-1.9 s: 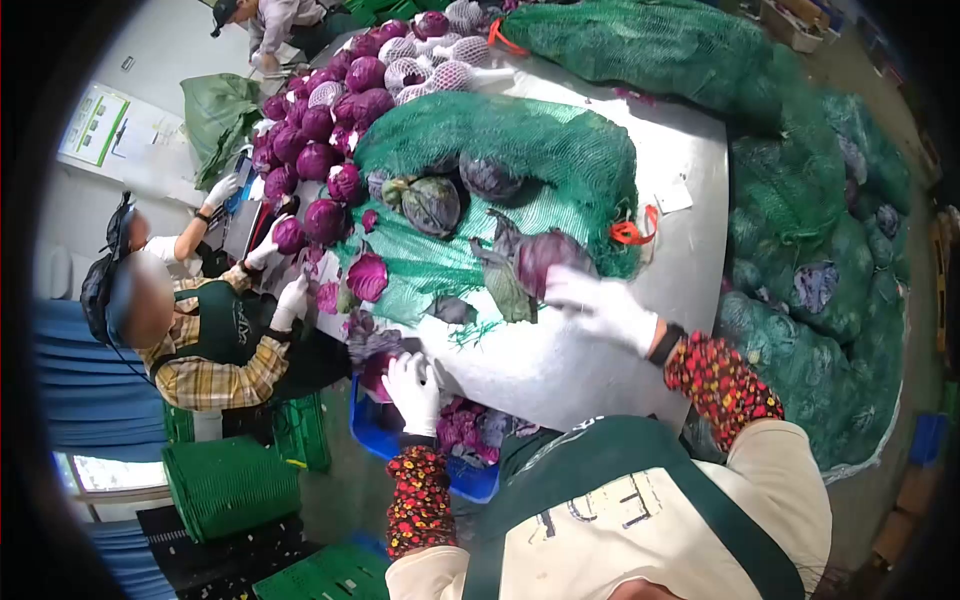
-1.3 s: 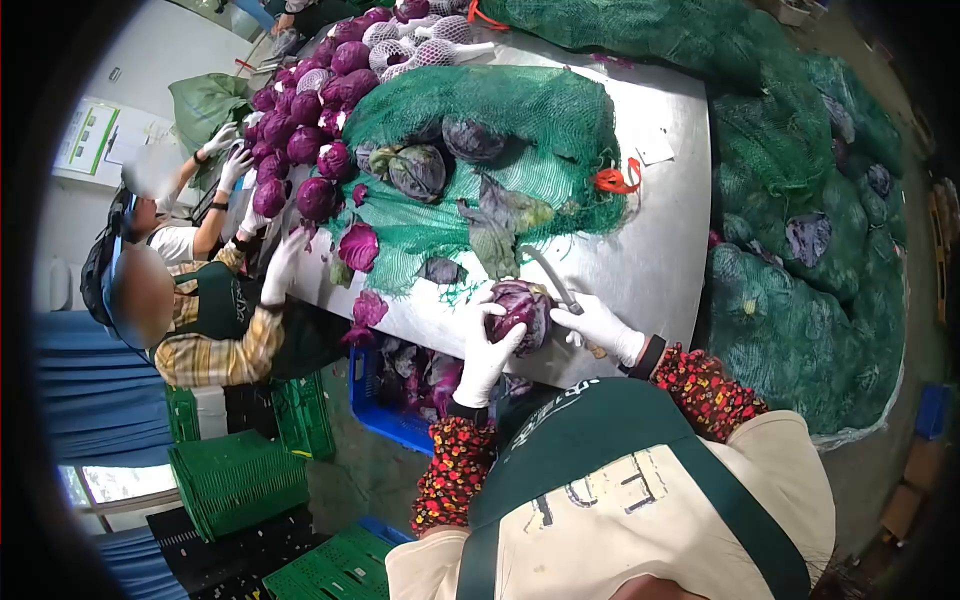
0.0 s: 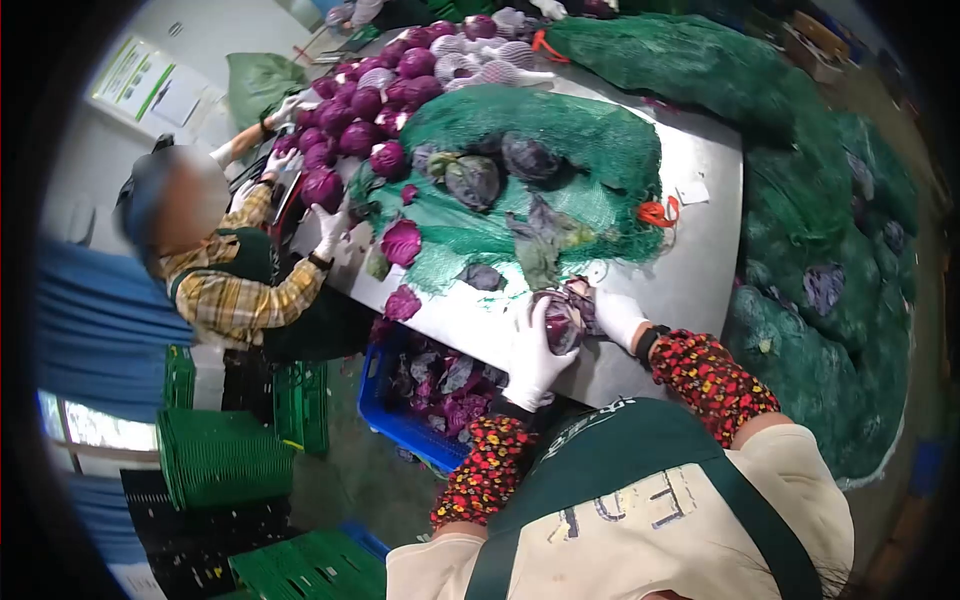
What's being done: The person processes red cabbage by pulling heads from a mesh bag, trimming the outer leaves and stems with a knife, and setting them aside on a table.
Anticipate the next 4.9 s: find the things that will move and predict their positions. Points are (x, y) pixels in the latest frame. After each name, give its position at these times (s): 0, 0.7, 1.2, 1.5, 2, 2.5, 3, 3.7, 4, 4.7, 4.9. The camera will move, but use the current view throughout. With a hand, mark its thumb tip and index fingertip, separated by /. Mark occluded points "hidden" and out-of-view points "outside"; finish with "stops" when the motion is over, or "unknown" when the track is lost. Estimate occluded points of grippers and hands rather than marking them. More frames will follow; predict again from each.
large red cabbage: (561, 318) (555, 312) (570, 298) (574, 303) (576, 304) (582, 304) (560, 313) (553, 306) (553, 305) (559, 292) (579, 303)
curved knife: hidden (594, 280) (591, 282) (589, 284) (590, 280) (612, 272) (591, 258) (585, 276) (588, 284) (569, 269) (593, 251)
left hand: (573, 349)/(545, 297) (575, 340)/(529, 296) (589, 323)/(547, 274) (595, 326)/(545, 285) (597, 329)/(549, 284) (598, 328)/(549, 288) (549, 349)/(528, 296) (572, 325)/(528, 286) (569, 327)/(527, 286) (576, 302)/(542, 274) (593, 325)/(560, 276)
right hand: (597, 289)/(597, 281) (600, 304)/(602, 291) (594, 302)/(596, 286) (597, 315)/(599, 293) (604, 301)/(599, 303) (625, 282)/(614, 306) (586, 279)/(593, 256) (576, 309)/(576, 292) (602, 300)/(601, 290) (581, 288)/(579, 270) (607, 263)/(607, 269)

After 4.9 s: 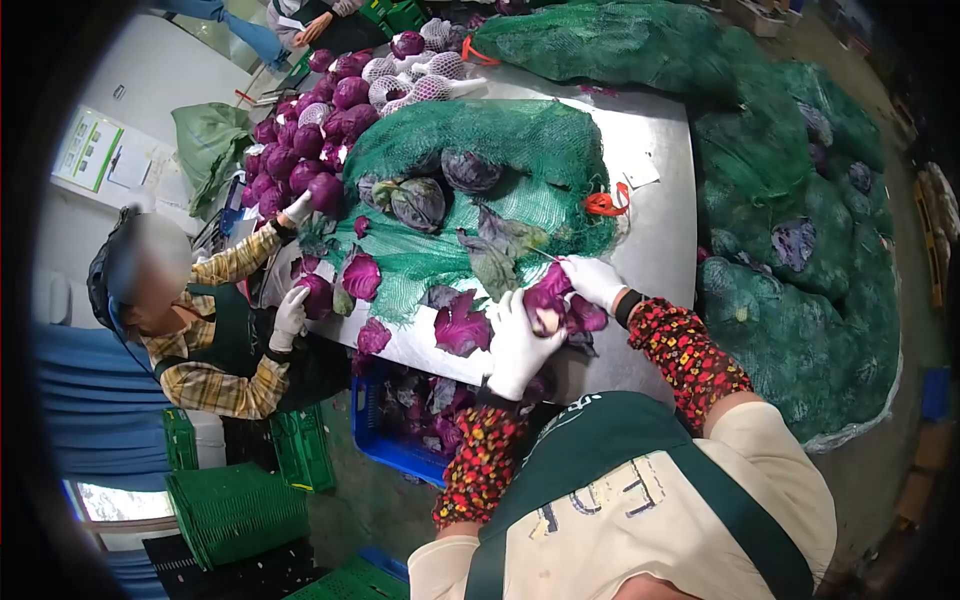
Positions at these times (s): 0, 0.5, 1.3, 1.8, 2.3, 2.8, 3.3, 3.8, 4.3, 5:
curved knife: (549, 255) (559, 255) (577, 255) (567, 247) (558, 240) (535, 264) (555, 262) (563, 252) hidden hidden
left hand: (560, 332)/(518, 290) (541, 339)/(500, 298) (562, 334)/(527, 279) (569, 320)/(534, 270) (550, 339)/(505, 292) (558, 335)/(517, 279) (561, 329)/(518, 279) (563, 331)/(524, 284) (555, 335)/(509, 292) (530, 327)/(501, 284)
right hand: (565, 265)/(566, 269) (544, 287)/(546, 250) (590, 268)/(587, 259) (557, 289)/(542, 272) (564, 252)/(567, 242) (554, 295)/(539, 267) (564, 283)/(567, 274) (575, 278)/(577, 269) (574, 277)/(581, 271) (579, 283)/(585, 278)

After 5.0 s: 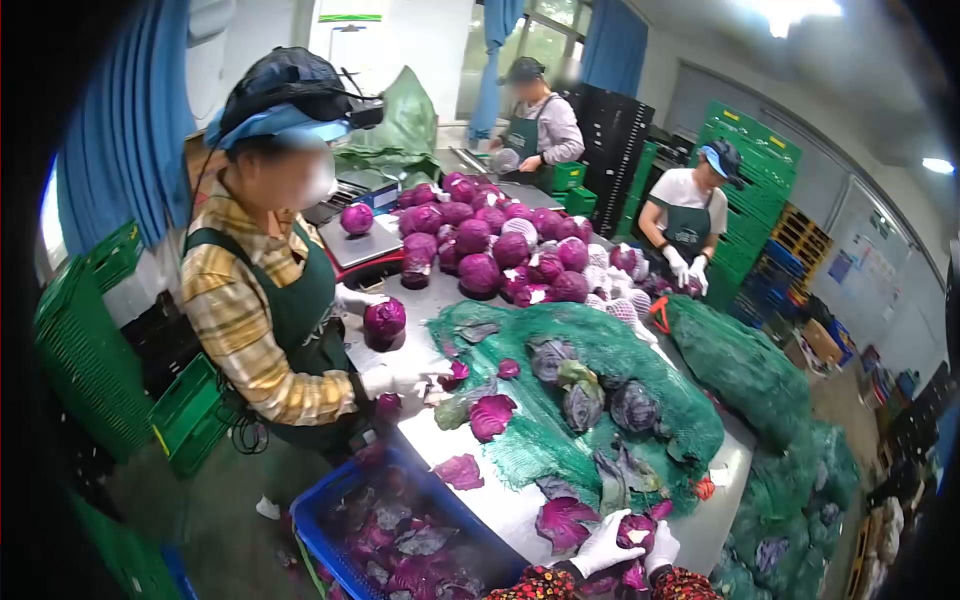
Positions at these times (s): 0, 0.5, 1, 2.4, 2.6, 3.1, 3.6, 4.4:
large red cabbage: (636, 535) (629, 539) (492, 517) (585, 519) (593, 511) (595, 511) (569, 542) (581, 544)
curved knife: hidden (649, 519) (517, 507) (580, 515) (591, 507) (596, 495) (620, 491) (587, 532)
large purple cabbage leaf: (566, 522) (566, 522) (470, 573) hidden hidden hidden hidden hidden
left hand: (642, 549)/(627, 508) (634, 551)/(619, 510) (495, 525)/(481, 495) (592, 538)/(581, 493) (605, 532)/(588, 491) (603, 527)/(587, 492) (568, 567)/(562, 521) (576, 555)/(590, 514)
right hand: (651, 532)/(658, 530) (641, 538)/(648, 533) (519, 527)/(524, 514) (592, 537)/(606, 510) (601, 529)/(615, 503) (607, 515)/(612, 506) (624, 509)/(622, 515) (584, 550)/(599, 540)

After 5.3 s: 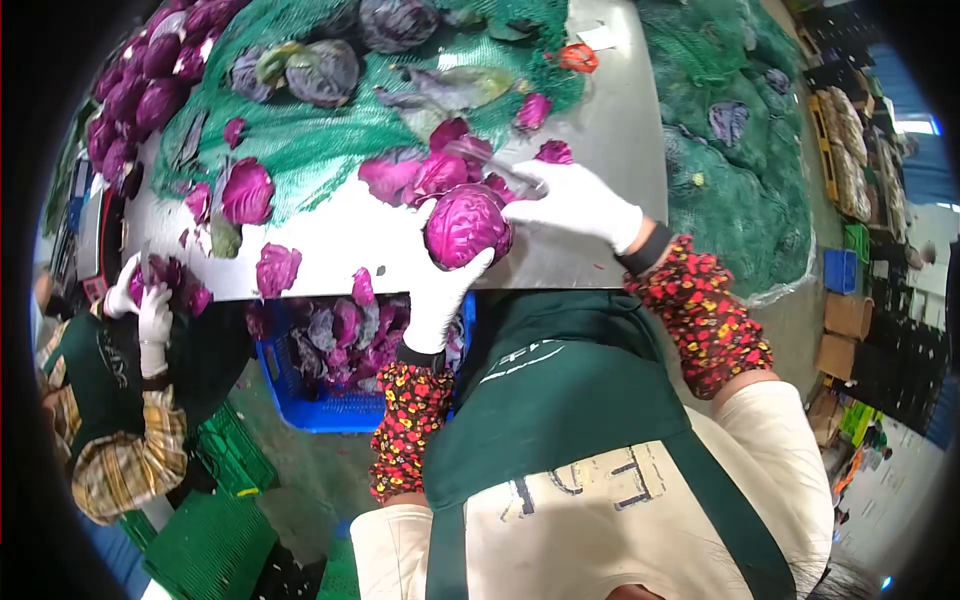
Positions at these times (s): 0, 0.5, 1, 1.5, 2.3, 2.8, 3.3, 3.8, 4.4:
large red cabbage: (466, 228) (477, 217) (454, 244) (407, 207) (395, 220) (342, 190) (171, 172) (172, 119) (172, 119)
small red cabbage: (321, 72) (321, 72) (321, 72) (321, 72) (321, 72) (321, 72) (321, 72) (327, 73) (442, 207)
curved knife: (499, 168) (493, 175) (584, 133) (448, 178) hidden hidden (476, 220) (503, 189) (478, 138)
left hand: (487, 252)/(428, 208) (509, 244)/(457, 183) (475, 285)/(424, 227) (428, 261)/(345, 205) (355, 244)/(411, 195) (296, 219)/(330, 181) (275, 122)/(266, 111) (331, 53)/(288, 93) (448, 263)/(401, 188)
right hand: (511, 213)/(511, 171) (512, 222)/(516, 221) (589, 157)/(599, 155) (457, 233)/(463, 208) (695, 199)/(701, 168) (519, 238)/(515, 213) (500, 251)/(502, 232) (515, 217)/(517, 216) (463, 194)/(462, 159)

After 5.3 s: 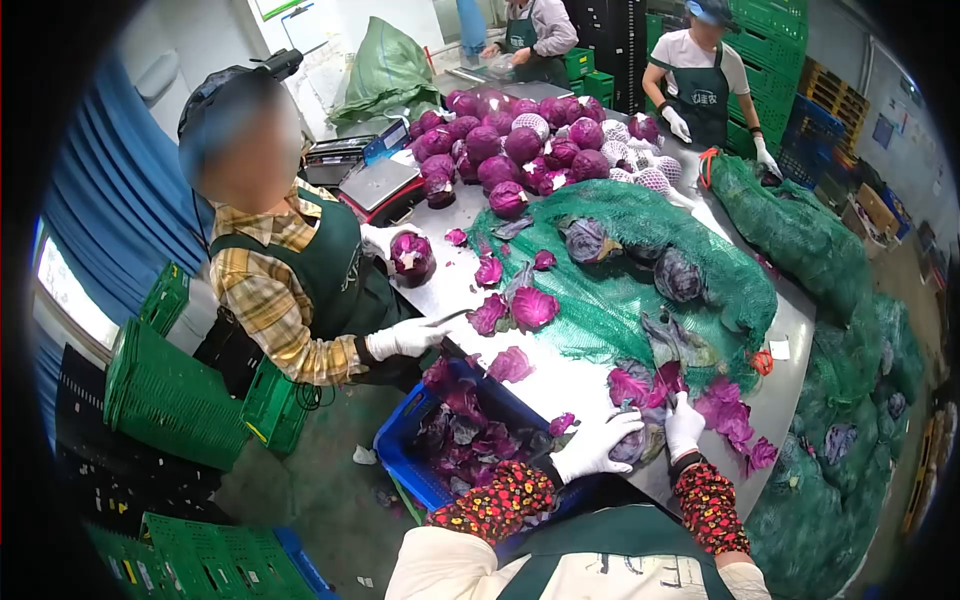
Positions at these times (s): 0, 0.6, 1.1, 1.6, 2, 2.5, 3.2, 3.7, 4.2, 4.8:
small red cabbage: (636, 436) (639, 419) (631, 425) (632, 434) (631, 424) (634, 428) (639, 446) (619, 428) (603, 429) (641, 436)
curved knife: (672, 393) (654, 414) (635, 434) (662, 403) (650, 424) (643, 411) (667, 397) (624, 412) (664, 419) (655, 425)
left hand: (625, 468)/(641, 423) (640, 445)/(637, 401) (635, 446)/(625, 403) (638, 455)/(630, 407) (632, 445)/(624, 397) (639, 452)/(627, 407) (643, 466)/(637, 417) (624, 453)/(605, 403) (611, 445)/(588, 408) (647, 457)/(644, 415)
right hand: (671, 403)/(679, 399) (665, 439)/(666, 425) (647, 457)/(652, 451) (666, 424)/(670, 422) (657, 445)/(660, 439) (650, 436)/(652, 423) (673, 412)/(674, 416) (630, 440)/(651, 412) (675, 427)/(675, 423) (660, 445)/(667, 433)

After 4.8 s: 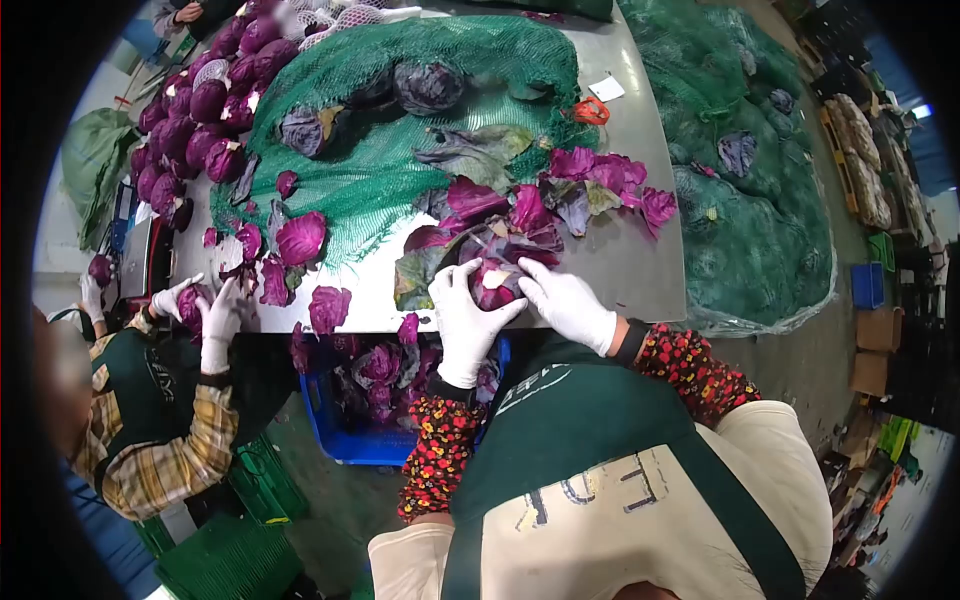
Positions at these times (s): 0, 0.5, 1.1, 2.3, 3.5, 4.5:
small red cabbage: (494, 286) (506, 287) (483, 289) (486, 295) (476, 304) (485, 309)
curved knife: (501, 262) (499, 274) (473, 270) (489, 265) (487, 254) (487, 271)
left hand: (518, 304)/(479, 263) (531, 307)/(486, 262) (513, 301)/(459, 263) (515, 313)/(459, 275) (497, 331)/(442, 294) (503, 336)/(470, 283)
right hand: (521, 283)/(523, 260) (526, 296)/(529, 264) (500, 285)/(503, 246) (503, 299)/(521, 280) (490, 279)/(498, 276) (508, 311)/(505, 307)

